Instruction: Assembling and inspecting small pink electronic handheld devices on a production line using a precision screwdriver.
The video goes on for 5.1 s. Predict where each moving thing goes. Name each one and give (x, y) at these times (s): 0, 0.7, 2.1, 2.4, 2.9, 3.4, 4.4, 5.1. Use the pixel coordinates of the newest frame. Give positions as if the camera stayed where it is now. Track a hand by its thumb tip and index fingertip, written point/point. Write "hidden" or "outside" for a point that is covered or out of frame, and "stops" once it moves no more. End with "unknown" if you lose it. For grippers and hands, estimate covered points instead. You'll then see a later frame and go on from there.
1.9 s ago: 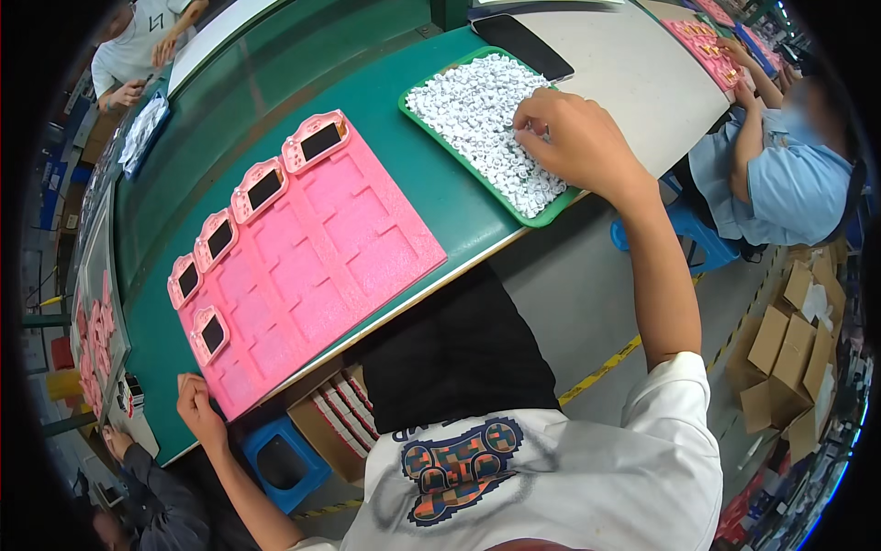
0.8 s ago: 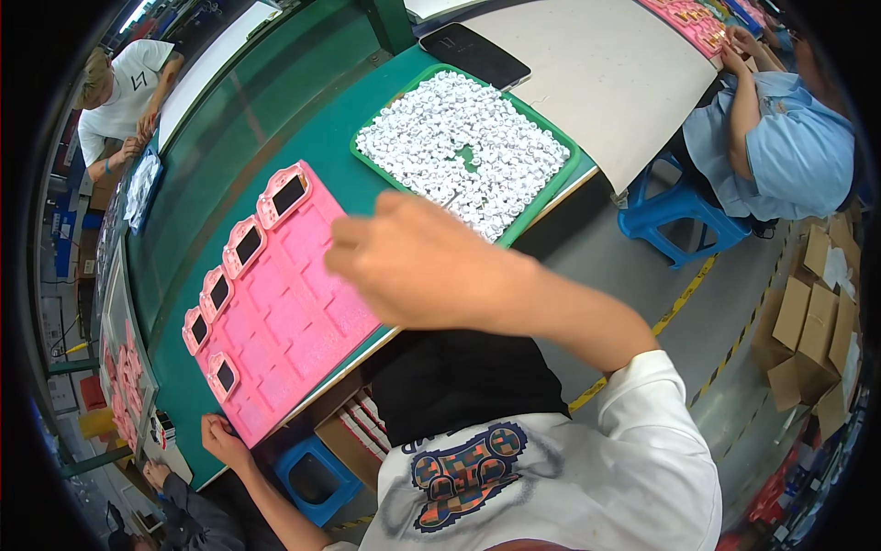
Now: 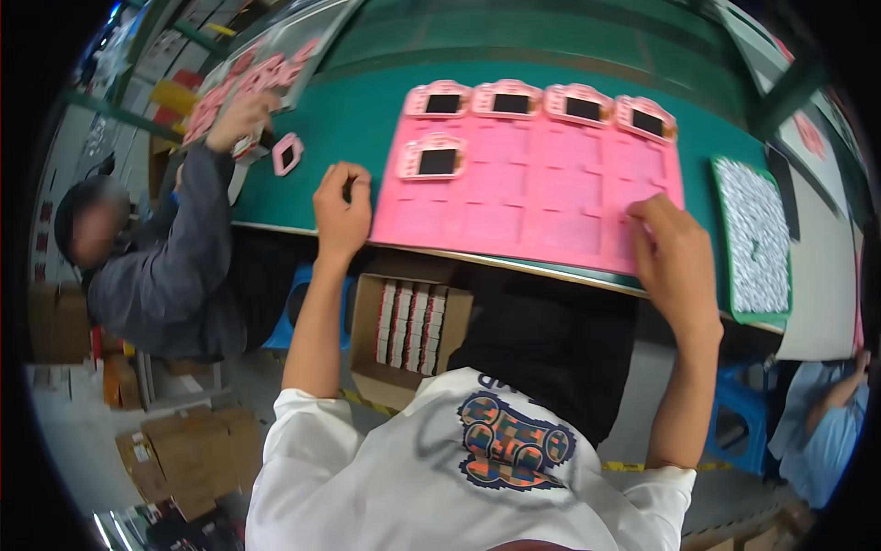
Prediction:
pink handheld console shell with screen: (288, 154) (353, 134) (577, 332) (573, 380) (568, 393) (509, 164) (503, 155) (503, 155)
precision screwdriver: (712, 251) (674, 241) hidden (668, 414) (667, 424) hidden hidden hidden
left hand: (361, 190)/(366, 189) (355, 158)/(333, 113) (603, 360)/(638, 354) (604, 389)/(650, 369) (597, 406)/(645, 376) (475, 159)/(459, 167) (368, 146)/(372, 136) (349, 163)/(349, 156)
right hand: (637, 233)/(633, 217) (621, 216)/(618, 205) (705, 546)/(701, 520) (773, 516)/(729, 495) (778, 520)/(731, 497) (758, 248)/(756, 244) (762, 245)/(765, 236) (762, 234)/(761, 242)

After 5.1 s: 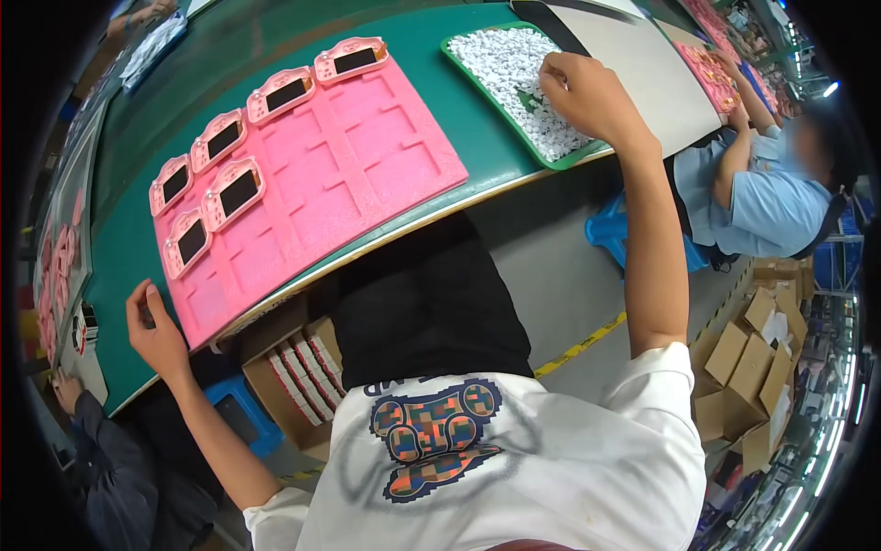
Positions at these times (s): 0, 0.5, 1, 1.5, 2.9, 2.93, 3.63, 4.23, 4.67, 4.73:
pink handheld console shell with screen: hidden hidden hidden hidden (99, 316) (99, 316) (99, 302) (229, 289) (256, 320) (252, 332)
precision screwdriver: hidden hidden (384, 136) (376, 141) hidden hidden (420, 106) (396, 236) (420, 271) (424, 277)
left hand: (151, 287)/(150, 280) (155, 288)/(154, 281) (158, 291)/(159, 286) (159, 291)/(162, 288) (149, 299)/(144, 293) (142, 297)/(132, 294) (117, 297)/(99, 308) (253, 303)/(213, 258) (303, 377)/(200, 270) (339, 404)/(207, 269)
right hand: (551, 82)/(557, 90) (382, 131)/(398, 127) (363, 141)/(377, 135) (360, 137)/(378, 134) (381, 139)/(380, 131) (379, 139)/(377, 131) (368, 118)/(364, 114) (322, 231)/(312, 233) (374, 258)/(352, 263) (372, 265)/(351, 273)

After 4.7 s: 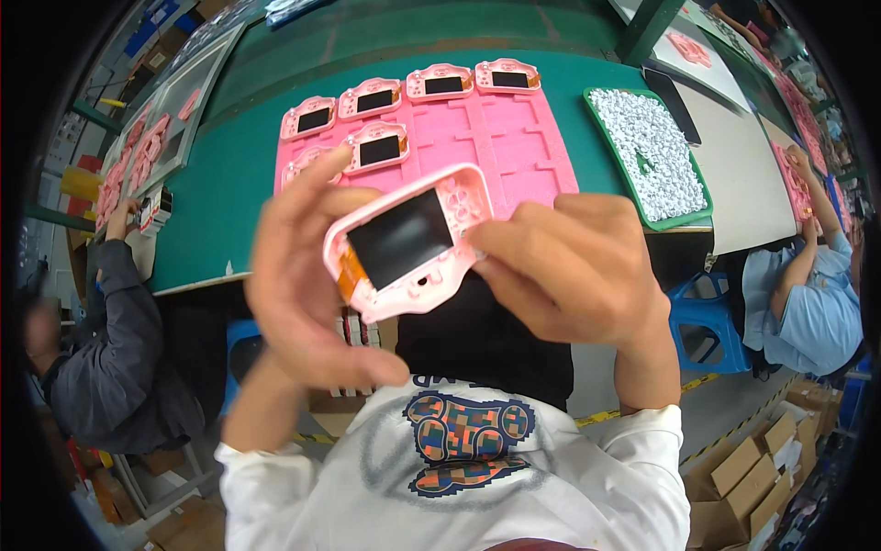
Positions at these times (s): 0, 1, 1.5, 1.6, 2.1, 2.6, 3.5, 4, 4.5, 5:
pink handheld console shell with screen: (407, 241) (456, 348) (457, 276) (424, 226) (452, 125) stops
precision screwdriver: (543, 262) (586, 358) hidden hidden hidden hidden hidden hidden (524, 158) (522, 162)
left hand: (434, 344)/(374, 181) (499, 360)/(531, 297) (455, 282)/(476, 241) (409, 228)/(420, 208) (425, 111)/(401, 116) (430, 114)/(414, 117) (437, 143)/(433, 137) (436, 143)/(434, 139) (432, 142)/(429, 136) (339, 114)/(359, 102)
right hand: (498, 242)/(484, 239) (748, 458)/(712, 434) (763, 328)/(712, 353) (670, 210)/(659, 220) (645, 155)/(641, 149) (622, 159)/(621, 154) (517, 170)/(510, 164) (516, 158)/(509, 150) (509, 153)/(502, 148) (510, 145)/(510, 140)

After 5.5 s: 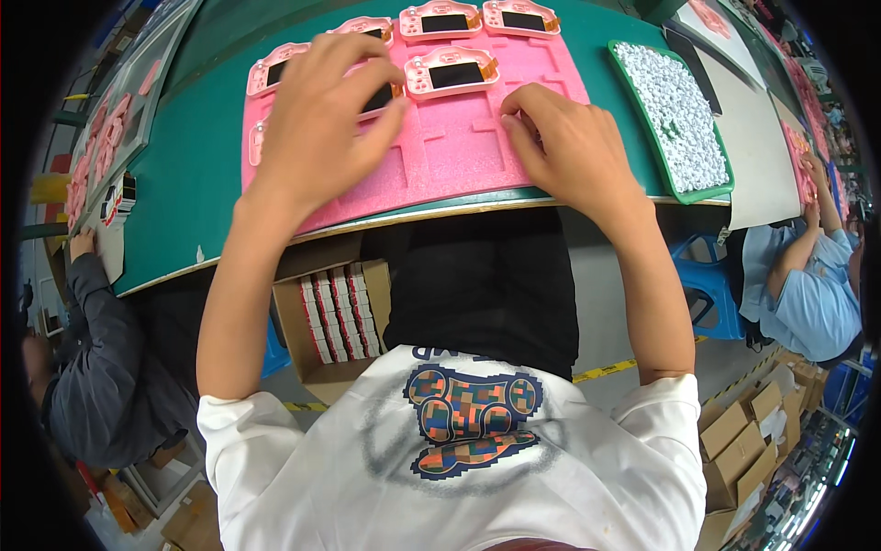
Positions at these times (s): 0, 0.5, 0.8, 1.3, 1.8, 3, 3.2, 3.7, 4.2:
pink handheld console shell with screen: hidden hidden hidden hidden hidden hidden hidden (143, 196) (159, 160)
precision screwdriver: (539, 122) (536, 127) (544, 136) (541, 138) (567, 142) (558, 136) (558, 142) (557, 147) (576, 153)
left hand: (388, 98)/(391, 86) (405, 105)/(401, 100) (407, 106)/(403, 97) (364, 107)/(369, 87) (205, 206)/(199, 195) (221, 197)/(214, 193) (221, 197)/(212, 193) (190, 206)/(173, 213) (170, 180)/(137, 174)
right hand: (516, 118)/(519, 114) (529, 125)/(528, 119) (532, 132)/(529, 123) (521, 136)/(518, 124) (529, 142)/(528, 137) (528, 140)/(524, 135) (528, 139)/(524, 134) (528, 142)/(526, 137) (543, 144)/(536, 135)

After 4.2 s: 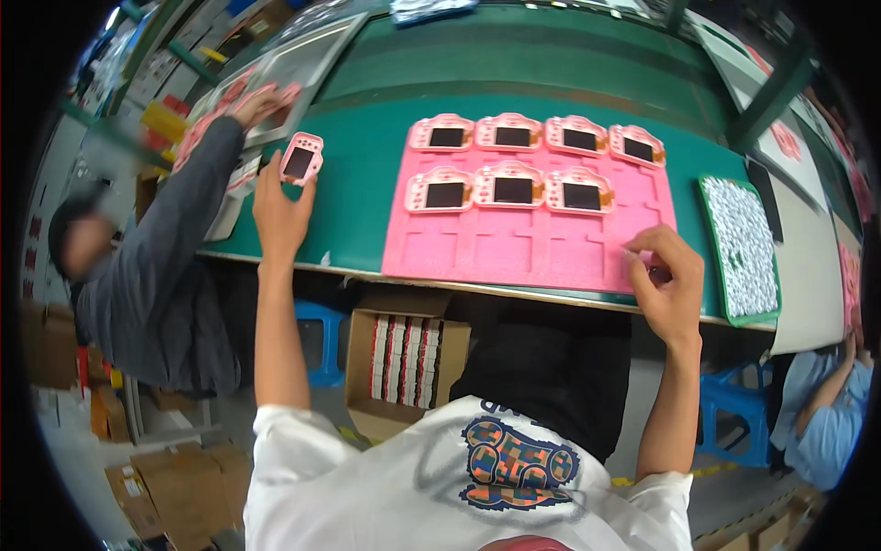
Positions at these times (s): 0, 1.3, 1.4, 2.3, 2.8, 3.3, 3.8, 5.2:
pink handheld console shell with screen: (301, 158) (544, 327) (554, 330) (601, 397) (612, 275) (643, 195) stops
precision screwdriver: (659, 273) (704, 316) (708, 321) (706, 424) (760, 347) (777, 313) hidden (644, 250)
left hand: (309, 180)/(279, 161) (572, 355)/(568, 284) (577, 345)/(583, 291) (627, 412)/(670, 377) (582, 263)/(600, 246) (607, 173)/(588, 171) (608, 173)/(592, 174) (374, 201)/(383, 203)
right hand: (636, 261)/(633, 253) (606, 336)/(605, 330) (618, 356)/(619, 354) (812, 487)/(753, 482) (792, 312)/(770, 329) (743, 267)/(740, 258) (747, 266)/(742, 262) (636, 251)/(633, 243)

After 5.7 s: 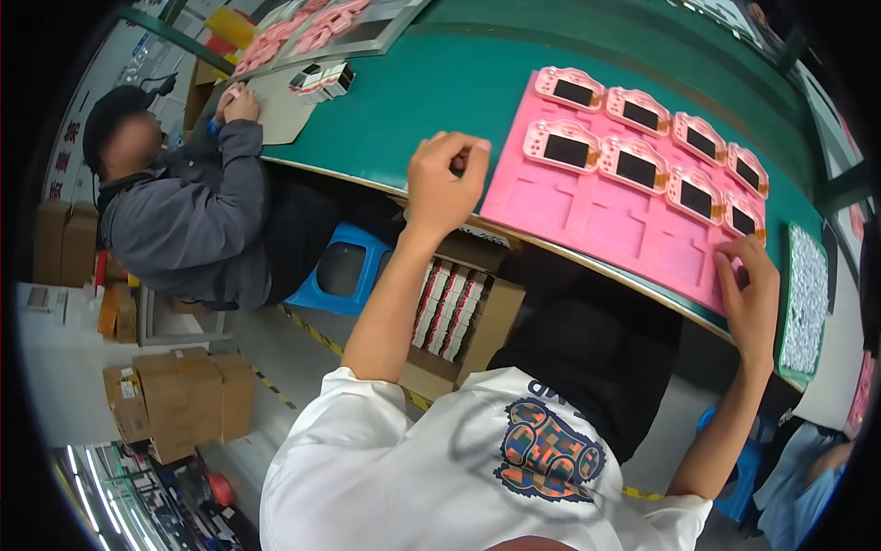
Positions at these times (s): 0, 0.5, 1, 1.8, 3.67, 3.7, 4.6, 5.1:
pink handheld console shell with screen: hidden hidden hidden (373, 93) (641, 363) (643, 368) (639, 428) (629, 362)
precision screwdriver: (742, 277) (739, 277) (735, 276) (738, 283) (731, 461) (728, 471) (718, 467) (736, 453)
left hand: (480, 150)/(484, 152) (472, 151)/(476, 149) (468, 145)/(468, 145) (426, 126)/(412, 113) (655, 396)/(699, 367) (656, 401)/(701, 372) (663, 440)/(701, 421) (646, 398)/(677, 380)

